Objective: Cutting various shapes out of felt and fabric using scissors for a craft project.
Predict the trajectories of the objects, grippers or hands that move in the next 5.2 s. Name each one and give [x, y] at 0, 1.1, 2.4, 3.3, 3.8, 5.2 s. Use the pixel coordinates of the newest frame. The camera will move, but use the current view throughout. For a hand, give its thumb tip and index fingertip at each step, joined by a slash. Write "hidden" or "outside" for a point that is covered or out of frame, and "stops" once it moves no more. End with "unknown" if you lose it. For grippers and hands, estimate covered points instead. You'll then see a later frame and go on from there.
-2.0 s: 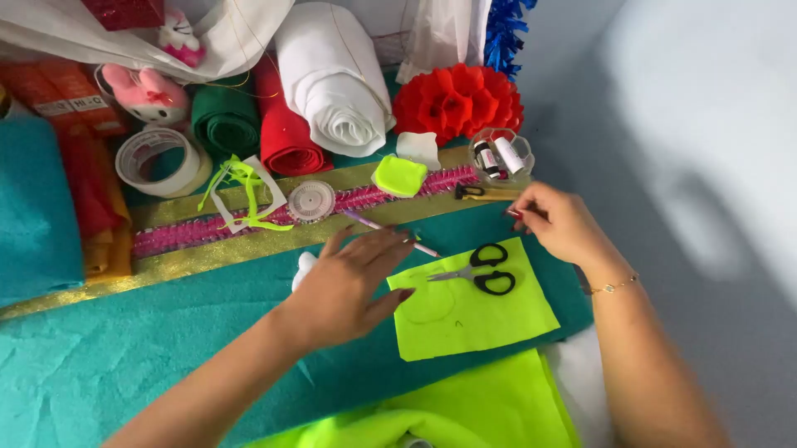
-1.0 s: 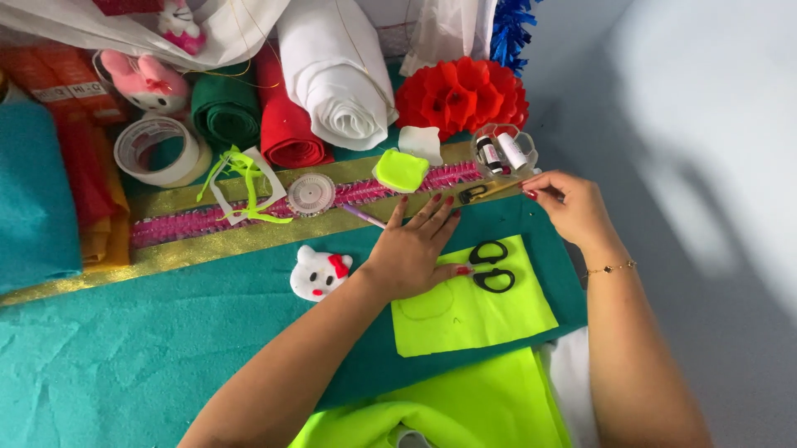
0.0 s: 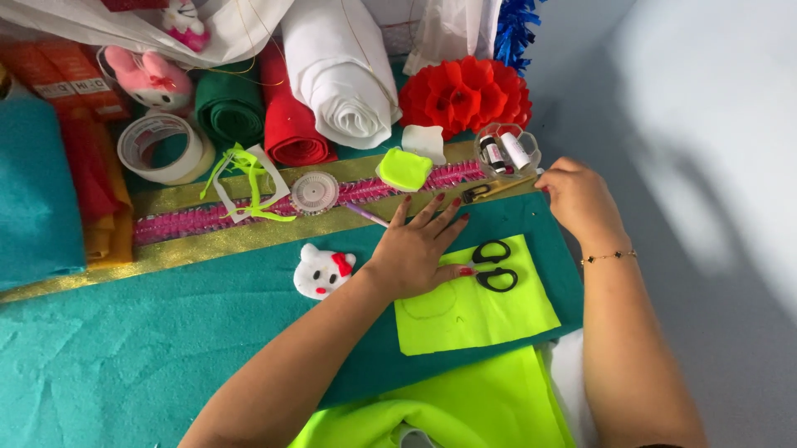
right hand: [551, 186]/[541, 189] [550, 187]/[543, 192] [512, 191]/[523, 184] [514, 198]/[517, 192] [539, 173]/[544, 172] [539, 180]/[545, 180]

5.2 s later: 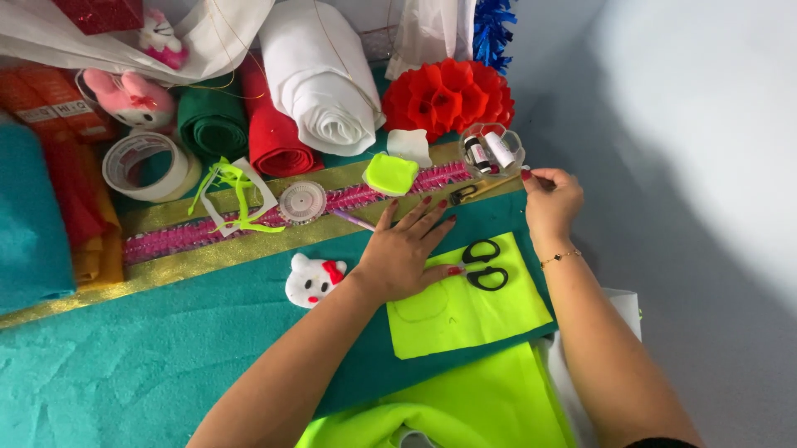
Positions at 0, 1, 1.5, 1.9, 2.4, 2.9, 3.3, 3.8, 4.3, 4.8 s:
small metal pin: hidden hidden hidden hidden hidden hidden hidden [484, 221] [497, 219] [550, 184]
right hand: [527, 175]/[532, 175] [538, 180]/[534, 170] [535, 200]/[525, 188] [534, 203]/[523, 183] [536, 202]/[522, 194] [541, 197]/[519, 192] [543, 197]/[522, 181] [491, 222]/[502, 215] [513, 233]/[512, 233] [554, 200]/[564, 189]

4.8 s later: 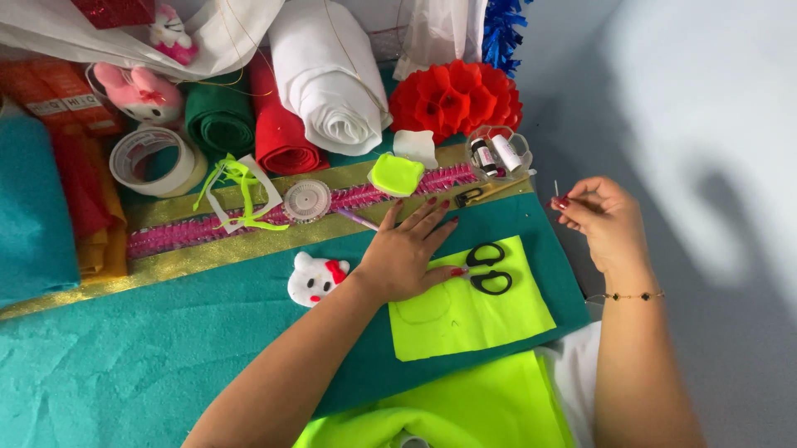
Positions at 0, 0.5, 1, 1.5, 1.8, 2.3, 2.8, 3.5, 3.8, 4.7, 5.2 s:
small metal pin: [557, 189] [553, 191] [549, 193] [546, 195] [546, 190] [546, 182] [533, 183] [545, 181] [550, 180] [559, 166] [502, 195]
purple pencil: [369, 224] [369, 224] [369, 224] [369, 224] [369, 224] [369, 224] [369, 224] [369, 224] [369, 224] [369, 224] [375, 245]
left hand: [459, 269]/[455, 222] [459, 270]/[459, 222] [464, 272]/[425, 212] [467, 264]/[425, 212] [483, 274]/[462, 224] [578, 271]/[537, 218] [581, 275]/[540, 222] [578, 270]/[540, 220] [579, 275]/[539, 219] [391, 264]/[378, 282] [401, 272]/[399, 251]
right hand: [560, 205]/[571, 195] [560, 202]/[567, 175] [548, 177]/[553, 169] [553, 182]/[559, 179] [575, 191]/[577, 188] [555, 174]/[560, 172] [541, 182]/[545, 174] [536, 177]/[538, 170] [558, 170]/[561, 167] [570, 173]/[577, 168] [510, 198]/[517, 192]

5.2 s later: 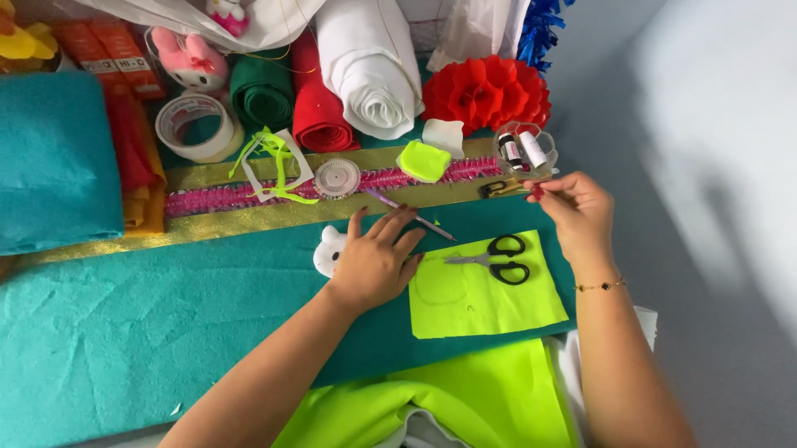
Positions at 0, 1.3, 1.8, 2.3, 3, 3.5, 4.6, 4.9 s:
small metal pin: [524, 187] [451, 198] [416, 184] hidden hidden hidden hidden hidden
purple pencil: [410, 214] [401, 225] stops
left hand: [420, 253]/[420, 232] [428, 257]/[406, 209] [418, 240]/[384, 190] [420, 238]/[393, 194] [421, 242]/[403, 199] stops
right hand: [532, 191]/[539, 185] [461, 202]/[457, 197] [428, 184]/[424, 181] [418, 179]/[416, 184] [402, 168]/[403, 181] [419, 166]/[406, 159] [404, 202]/[400, 164] [408, 205]/[401, 164]

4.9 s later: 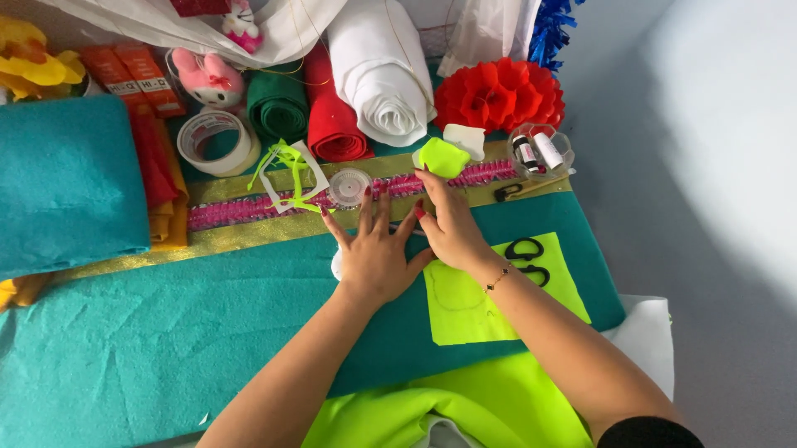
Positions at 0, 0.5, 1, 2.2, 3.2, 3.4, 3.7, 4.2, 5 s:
neon green felt cutout: [443, 157] [443, 157] [443, 157] [524, 121] [464, 192] [460, 192] [452, 191] stops
left hand: [433, 250]/[417, 209] [434, 251]/[416, 210] [434, 252]/[418, 209] [415, 233]/[402, 221] [406, 238]/[400, 228] [405, 234]/[402, 231] [408, 240]/[404, 226] [417, 239]/[409, 222] [411, 228]/[408, 208]
right hand: [422, 212]/[414, 172] [427, 215]/[410, 178] [431, 215]/[410, 190] [557, 126]/[554, 112] [489, 180]/[471, 178] [485, 180]/[468, 179] [466, 164]/[474, 166] [459, 163]/[465, 156] [474, 147]/[471, 144]

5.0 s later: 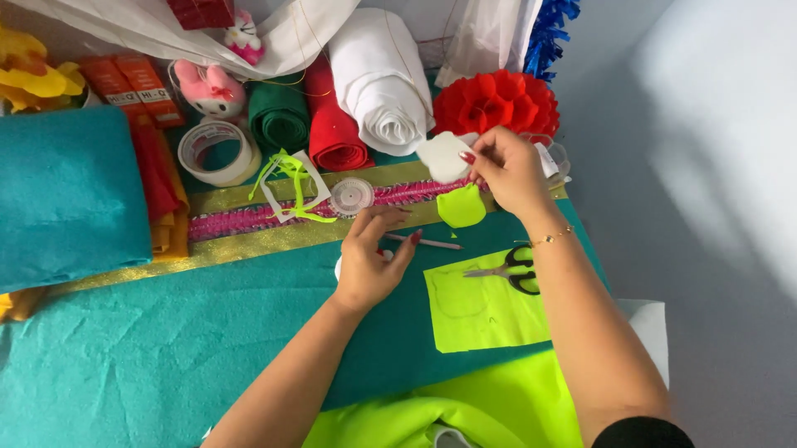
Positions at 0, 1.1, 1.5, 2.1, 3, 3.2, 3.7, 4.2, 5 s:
white cat-head cutout: [445, 158] [428, 225] [424, 235] [423, 244] [421, 244] [422, 242] [428, 242] [430, 239] [474, 184]
white cat-head cutout: [460, 147] [430, 226] [426, 232] [425, 243] [421, 244] [423, 242] [427, 242] [430, 238] [473, 184]
left hand: [414, 235]/[410, 216] [403, 238]/[405, 199] [402, 225]/[412, 217] [409, 232]/[416, 211] [413, 240]/[409, 227] [416, 242]/[411, 221] [420, 248]/[411, 217] [424, 251]/[405, 209] [420, 245]/[415, 228]
right hand: [473, 155]/[471, 153] [435, 225]/[442, 212] [431, 228]/[430, 212] [433, 228]/[433, 224] [438, 229]/[437, 222] [440, 227]/[438, 219] [438, 234]/[435, 217] [441, 235]/[440, 207] [499, 171]/[499, 163]

